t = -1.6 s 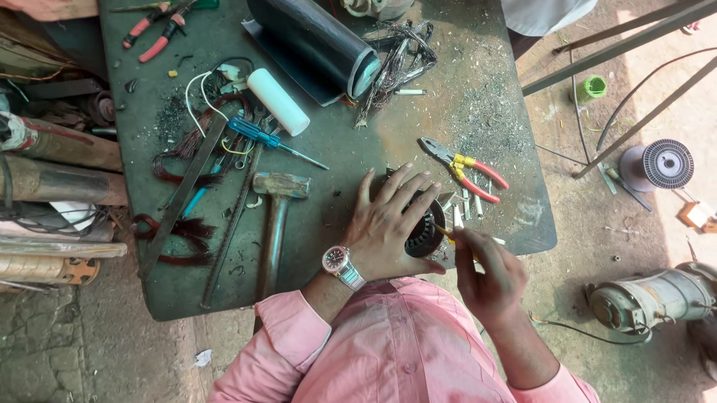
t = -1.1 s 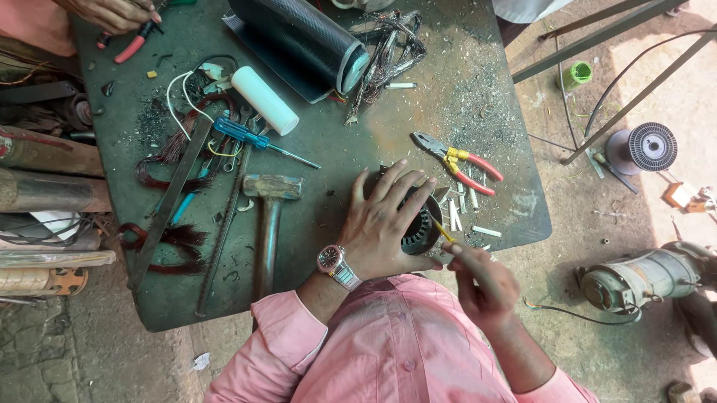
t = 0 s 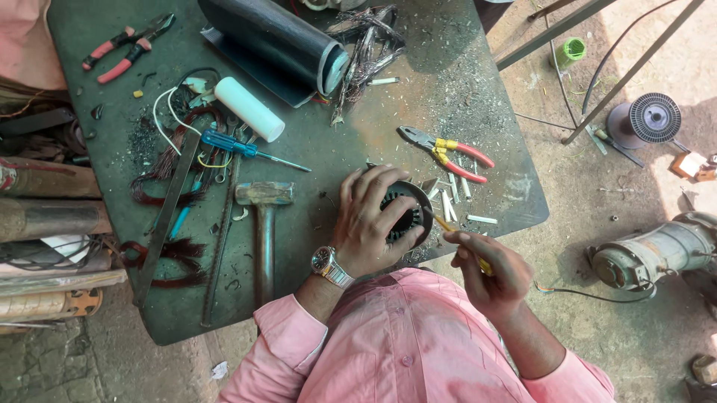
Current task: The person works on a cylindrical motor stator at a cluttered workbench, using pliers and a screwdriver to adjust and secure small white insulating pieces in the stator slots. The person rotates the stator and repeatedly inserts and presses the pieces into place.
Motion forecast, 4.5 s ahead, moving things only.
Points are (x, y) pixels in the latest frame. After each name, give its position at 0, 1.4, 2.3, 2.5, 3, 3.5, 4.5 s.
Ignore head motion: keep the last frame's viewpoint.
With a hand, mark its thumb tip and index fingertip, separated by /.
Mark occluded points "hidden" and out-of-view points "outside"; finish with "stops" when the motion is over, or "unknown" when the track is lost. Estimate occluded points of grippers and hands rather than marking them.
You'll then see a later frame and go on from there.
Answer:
yellow-handled screwdriver: (462, 243) (472, 229) (464, 224) (463, 230) (451, 232) (453, 231) (450, 223)
left hand: (421, 229)/(410, 205) (408, 223)/(410, 204) stops
right hand: (465, 244)/(463, 236) (468, 220)/(461, 211) (474, 224)/(469, 218) (464, 224)/(458, 217) (459, 238)/(447, 231) (460, 235)/(450, 227) (462, 231)/(439, 212)

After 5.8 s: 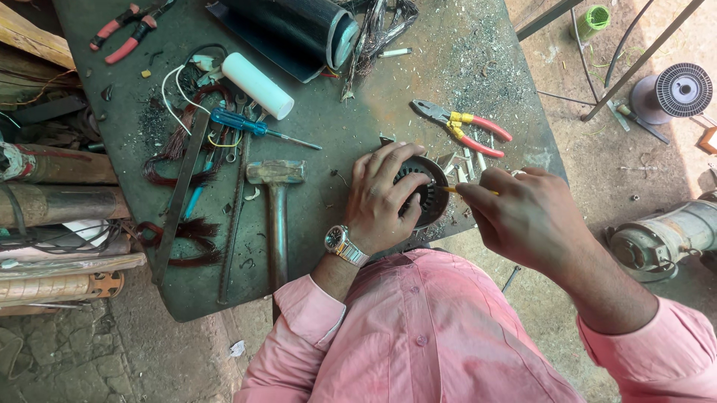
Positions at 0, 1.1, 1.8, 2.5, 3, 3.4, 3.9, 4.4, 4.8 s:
yellow-handled screwdriver: (473, 191) (461, 186) (473, 188) (468, 183) (469, 183) (471, 187) (466, 183) (478, 183) (472, 174)
left hand: (417, 198)/(425, 180) (412, 197)/(420, 179) (412, 197)/(422, 176) (411, 197)/(420, 178) (413, 197)/(415, 181) (417, 198)/(408, 192) (413, 199)/(416, 186) (414, 200)/(415, 188) (412, 198)/(417, 178)
right hand: (478, 209)/(463, 190) (473, 195)/(461, 185) (485, 201)/(464, 188) (466, 194)/(450, 183) (476, 196)/(453, 181) (488, 203)/(453, 184) (477, 195)/(444, 179) (475, 196)/(458, 187) (470, 179)/(451, 175)

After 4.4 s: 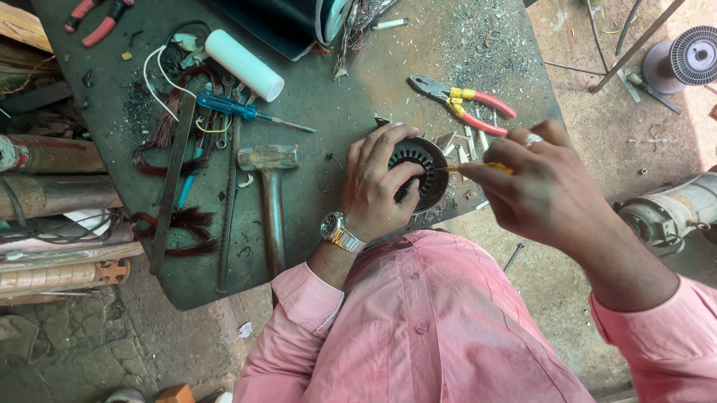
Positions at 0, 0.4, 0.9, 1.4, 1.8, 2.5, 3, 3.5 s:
yellow-handled screwdriver: (484, 167) (478, 158) (506, 143) (521, 170) (518, 171) (512, 176) (515, 184) (505, 184)
left hand: (416, 186)/(418, 173) (415, 184)/(419, 163) (414, 182)/(420, 141) (407, 168)/(410, 147) (414, 175)/(356, 102) (410, 186)/(407, 143) (404, 237)/(440, 208) (400, 263)/(428, 228)
right hand: (480, 181)/(463, 171) (476, 163)/(455, 159) (499, 155)/(490, 136) (506, 173)/(504, 156) (507, 178)/(505, 157) (499, 182)/(503, 161) (502, 187)/(505, 163) (495, 196)/(496, 169)

